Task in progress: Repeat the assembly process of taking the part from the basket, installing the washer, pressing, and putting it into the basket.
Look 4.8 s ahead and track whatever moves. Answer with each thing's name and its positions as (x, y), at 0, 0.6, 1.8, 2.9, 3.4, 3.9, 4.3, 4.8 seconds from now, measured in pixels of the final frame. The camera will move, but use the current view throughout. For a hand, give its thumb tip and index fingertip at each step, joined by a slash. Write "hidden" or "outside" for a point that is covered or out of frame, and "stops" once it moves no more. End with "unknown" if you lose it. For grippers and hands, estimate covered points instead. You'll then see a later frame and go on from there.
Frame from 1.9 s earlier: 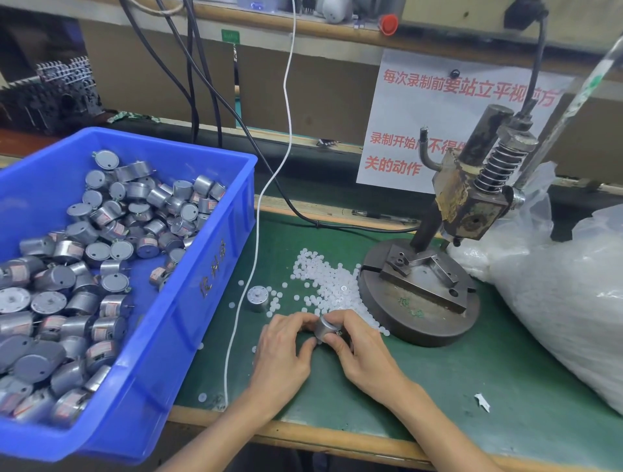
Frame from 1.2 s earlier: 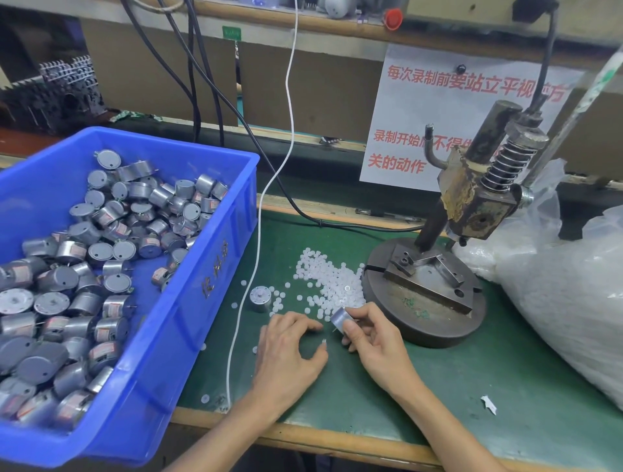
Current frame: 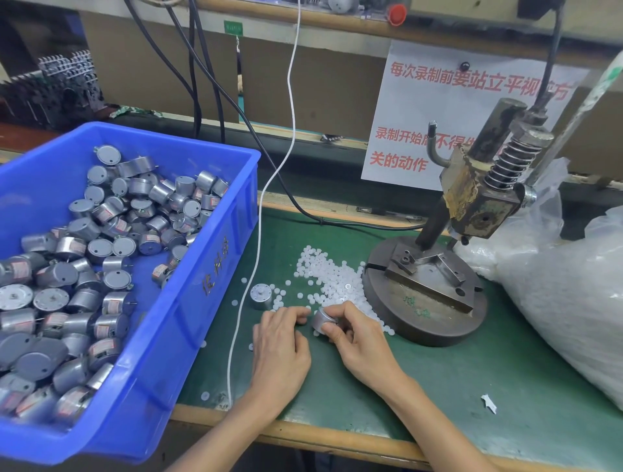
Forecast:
small silver motor: (323, 319) (316, 322) (434, 264) (437, 266) (472, 320) outside hidden hidden
metal press lever with green and white tape: (579, 117) (579, 117) (579, 117) (601, 112) (575, 124) stops
small white plastic washer: (316, 333) hidden (453, 260) (456, 263) (502, 328) outside hidden hidden
left hand: (294, 335)/(309, 313) (294, 336)/(310, 314) (437, 266)/(438, 249) (451, 276)/(441, 257) (481, 337)/(475, 313) outside outside outside
right hand: (324, 324)/(323, 319) (317, 332)/(311, 322) (470, 311)/(463, 300) (581, 135)/(591, 108) (483, 317)/(467, 317) outside outside outside

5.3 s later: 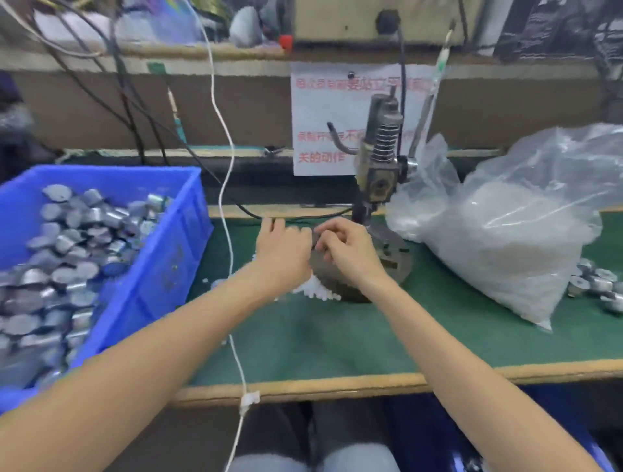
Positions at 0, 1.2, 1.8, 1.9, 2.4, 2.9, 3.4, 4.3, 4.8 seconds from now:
small silver motor: hidden hidden hidden hidden (297, 281) (303, 287) (295, 298) (292, 300) (327, 271)
small white plastic washer: hidden hidden hidden hidden hidden hidden (290, 313) (309, 288) (320, 273)
left hand: (307, 249)/(304, 237) (118, 285)/(109, 282) (233, 228)/(221, 219) (247, 250)/(246, 238) (277, 294)/(275, 294) (291, 307)/(290, 310) (292, 315)/(288, 304) (276, 321)/(287, 298) (335, 276)/(330, 260)
right hand: (327, 238)/(315, 236) (120, 256)/(125, 257) (224, 221)/(217, 227) (250, 244)/(245, 244) (298, 284)/(293, 270) (305, 291)/(302, 279) (298, 298)/(293, 293) (291, 308)/(283, 301) (335, 273)/(329, 269)

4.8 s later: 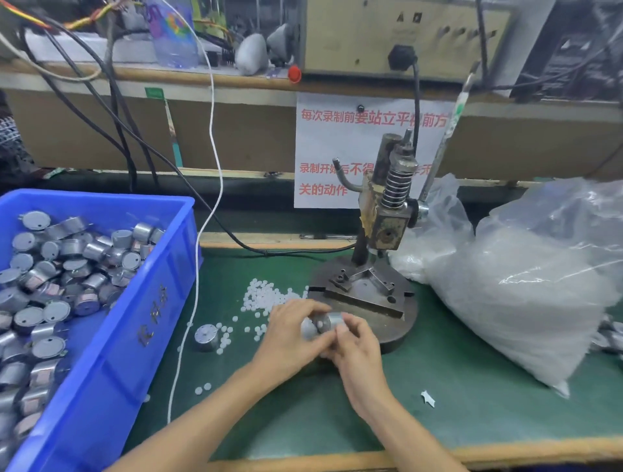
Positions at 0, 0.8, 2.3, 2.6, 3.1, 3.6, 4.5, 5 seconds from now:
small silver motor: (329, 322) (368, 278) outside hidden hidden hidden hidden hidden
small white plastic washer: (320, 324) (368, 276) outside hidden hidden hidden hidden hidden
left hand: (338, 330)/(333, 310) (379, 279)/(365, 262) outside outside (507, 435)/(531, 434) (242, 240)/(250, 228) (64, 322)/(69, 315) (124, 220)/(117, 226)
right hand: (337, 323)/(331, 319) (442, 120)/(442, 117) outside outside (591, 406)/(577, 404) (259, 242)/(253, 251) (87, 302)/(99, 307) (93, 238)/(100, 233)

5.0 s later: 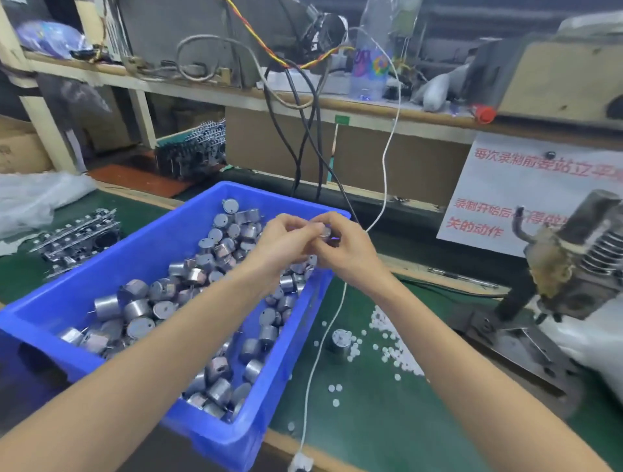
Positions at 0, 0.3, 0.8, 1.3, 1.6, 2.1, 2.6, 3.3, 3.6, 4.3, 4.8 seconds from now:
small silver motor: (324, 233) (423, 333) (429, 383) (427, 388) (423, 387) (416, 386) (412, 387) (504, 369) (518, 339) stops
small white plastic washer: hidden hidden hidden hidden (407, 398) (407, 398) (447, 386) (504, 368) (518, 337) stops
left hand: (323, 226)/(317, 229) (369, 323)/(379, 323) (358, 356)/(369, 353) (414, 398)/(411, 394) (411, 400)/(410, 384) (411, 402)/(406, 378) (407, 402)/(411, 371) (521, 383)/(512, 356) (538, 352)/(518, 325) stops
right hand: (304, 236)/(306, 232) (399, 338)/(403, 331) (426, 376)/(423, 365) (427, 388)/(423, 372) (423, 386)/(420, 381) (416, 385)/(415, 377) (411, 396)/(407, 380) (516, 366)/(503, 370) (546, 398)/(539, 381) outside outside

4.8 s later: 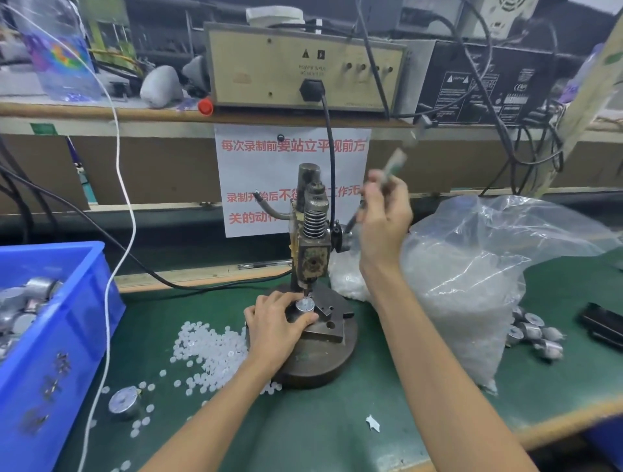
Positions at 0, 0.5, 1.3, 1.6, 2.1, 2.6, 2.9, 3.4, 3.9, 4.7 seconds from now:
small silver motor: (305, 306) (324, 335) hidden hidden hidden hidden hidden hidden hidden hidden
small silver motor: hidden hidden hidden hidden hidden hidden hidden hidden (52, 337) (242, 386)
metal press lever with green and white tape: (380, 183) (356, 168) stops
small white plastic washer: (305, 304) (324, 334) hidden hidden hidden hidden hidden hidden hidden hidden
left hand: (318, 308)/(301, 292) (337, 345)/(320, 327) outside outside (412, 408)/(426, 398) (45, 316)/(60, 302) outside (6, 435)/(7, 427) (67, 318)/(45, 334) (225, 408)/(223, 418)
right hand: (367, 185)/(364, 179) (345, 334)/(332, 332) outside outside (485, 401)/(477, 394) (140, 319)/(113, 328) outside outside (42, 357)/(37, 324) (240, 388)/(241, 385)

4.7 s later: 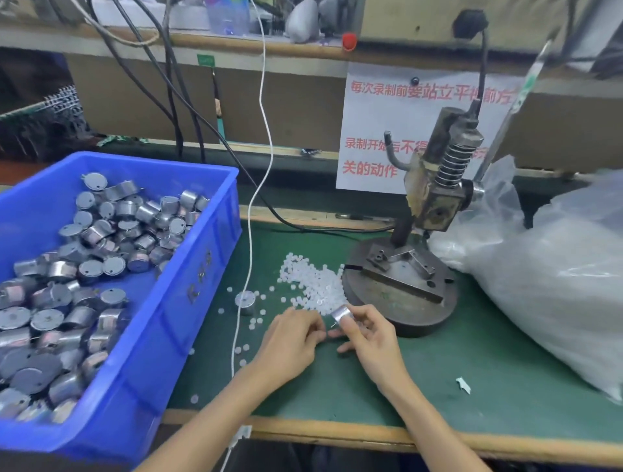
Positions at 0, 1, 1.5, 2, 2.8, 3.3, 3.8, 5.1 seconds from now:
small silver motor: (342, 315) (325, 323) (320, 326) (345, 314) (404, 261) (406, 261) (407, 261) outside
metal press lever with green and white tape: (514, 109) (514, 109) (514, 109) (514, 109) (514, 109) (514, 110) (576, 179) (506, 158)
small white plastic washer: hidden (320, 337) (331, 329) (342, 321) (404, 259) (407, 259) (407, 259) outside
left hand: (324, 329)/(323, 335) (307, 329)/(316, 309) (308, 335)/(316, 318) (344, 332)/(343, 297) (410, 268)/(403, 246) (414, 264)/(408, 243) (412, 262)/(403, 243) outside
right hand: (339, 316)/(341, 314) (326, 327)/(323, 317) (323, 335)/(318, 323) (349, 302)/(343, 307) (432, 301)/(425, 285) (526, 89)/(526, 79) (559, 164)/(553, 181) outside

